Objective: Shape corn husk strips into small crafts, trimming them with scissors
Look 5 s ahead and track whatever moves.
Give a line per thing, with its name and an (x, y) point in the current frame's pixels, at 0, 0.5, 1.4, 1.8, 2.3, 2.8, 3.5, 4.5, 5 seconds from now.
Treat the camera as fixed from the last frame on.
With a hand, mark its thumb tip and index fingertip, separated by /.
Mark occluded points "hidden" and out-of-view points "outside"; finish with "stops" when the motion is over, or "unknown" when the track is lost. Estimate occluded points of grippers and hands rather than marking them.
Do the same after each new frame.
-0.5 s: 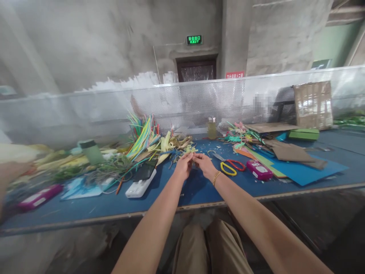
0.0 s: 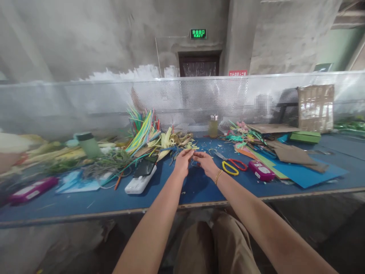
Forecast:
small corn husk craft: (192, 151) (188, 149) (197, 151) (198, 154) (198, 155) (198, 156) (198, 156) (190, 147) (186, 144)
scissors with yellow and red handles: (226, 161) (224, 159) (229, 153) (222, 154) (221, 153) (221, 153) (221, 154) (221, 145) (211, 147)
left hand: (195, 151)/(193, 151) (192, 149)/(190, 148) (199, 150)/(198, 150) (200, 153)/(199, 154) (200, 154)/(199, 156) (200, 155)/(199, 157) (199, 154)/(199, 158) (192, 147)/(189, 146) (189, 147)/(186, 146)
right hand: (191, 157)/(192, 155) (226, 165)/(228, 163) (231, 161)/(227, 156) (224, 164)/(219, 156) (223, 166)/(217, 157) (224, 166)/(217, 157) (223, 167)/(217, 159) (220, 151)/(220, 153) (208, 157)/(210, 152)

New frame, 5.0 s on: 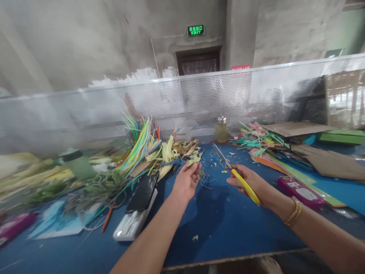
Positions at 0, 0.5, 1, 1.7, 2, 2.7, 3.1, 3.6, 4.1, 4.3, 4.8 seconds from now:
scissors with yellow and red handles: (233, 171) (236, 175) (240, 177) (250, 174) (246, 174) (250, 178) (253, 180) (220, 211) (213, 198) stops
right hand: (227, 181)/(227, 170) (231, 178)/(230, 176) (236, 181)/(233, 176) (253, 182)/(257, 173) (242, 179)/(245, 175) (255, 182)/(257, 182) (265, 189)/(262, 181) (223, 229)/(215, 211) (211, 210)/(207, 201) (210, 208)/(206, 197) (210, 207)/(205, 198)

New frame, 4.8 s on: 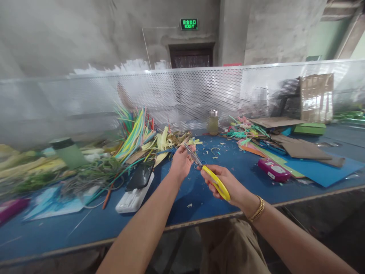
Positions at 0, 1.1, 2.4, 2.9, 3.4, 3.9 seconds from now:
scissors with yellow and red handles: (204, 168) (210, 171) (238, 168) (241, 163) stops
left hand: (195, 148)/(189, 147) (194, 147)/(189, 147) (195, 149)/(189, 148) (192, 149)/(186, 148) (197, 153)/(195, 153) (199, 157)/(197, 157)
right hand: (202, 174)/(198, 171) (208, 178)/(206, 170) (220, 159)/(222, 160) (190, 153)/(192, 155) (198, 151)/(199, 153) (198, 154)/(199, 155)

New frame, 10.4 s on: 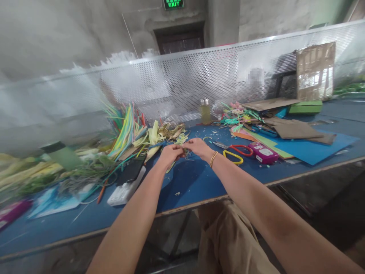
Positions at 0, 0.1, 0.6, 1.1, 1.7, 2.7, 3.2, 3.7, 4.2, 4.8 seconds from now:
small corn husk craft: (182, 142) (182, 142) (185, 137) (187, 138) (183, 140) (183, 140) (184, 140) (185, 137) (182, 139) (193, 131)
left hand: (185, 152)/(184, 152) (185, 152)/(183, 153) (182, 141)/(184, 148) (191, 154)/(190, 156) (188, 147)/(186, 150) (184, 141)/(185, 146) (190, 149)/(188, 150) (182, 141)/(182, 141) (182, 143)/(181, 141) (189, 136)/(189, 136)
right hand: (182, 146)/(185, 150) (181, 147)/(185, 150) (186, 136)/(190, 139) (186, 137)/(192, 141) (181, 144)/(186, 145) (182, 141)/(187, 143) (183, 141)/(188, 142) (184, 140)/(187, 142) (182, 145)/(183, 146) (191, 137)/(192, 138)

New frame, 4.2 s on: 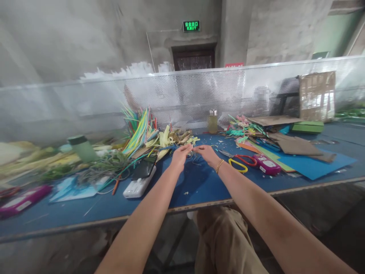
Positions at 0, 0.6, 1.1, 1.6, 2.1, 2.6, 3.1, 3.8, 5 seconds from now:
small corn husk craft: (193, 144) (203, 138) (193, 144) (194, 143) (193, 142) (190, 142) (200, 139) (195, 141) (192, 143)
left hand: (193, 147)/(191, 146) (199, 142)/(198, 142) (196, 143)/(196, 143) (194, 141)/(197, 143) (194, 143)/(195, 143) (191, 143)/(191, 143) (202, 148)/(201, 150) (202, 147)/(199, 147) (197, 146)/(196, 147)
right hand: (192, 149)/(192, 151) (201, 143)/(201, 144) (195, 148)/(194, 151) (196, 148)/(195, 152) (195, 151)/(194, 152) (198, 146)/(197, 144) (202, 145)/(198, 139) (204, 140)/(197, 143) (197, 149)/(197, 148)

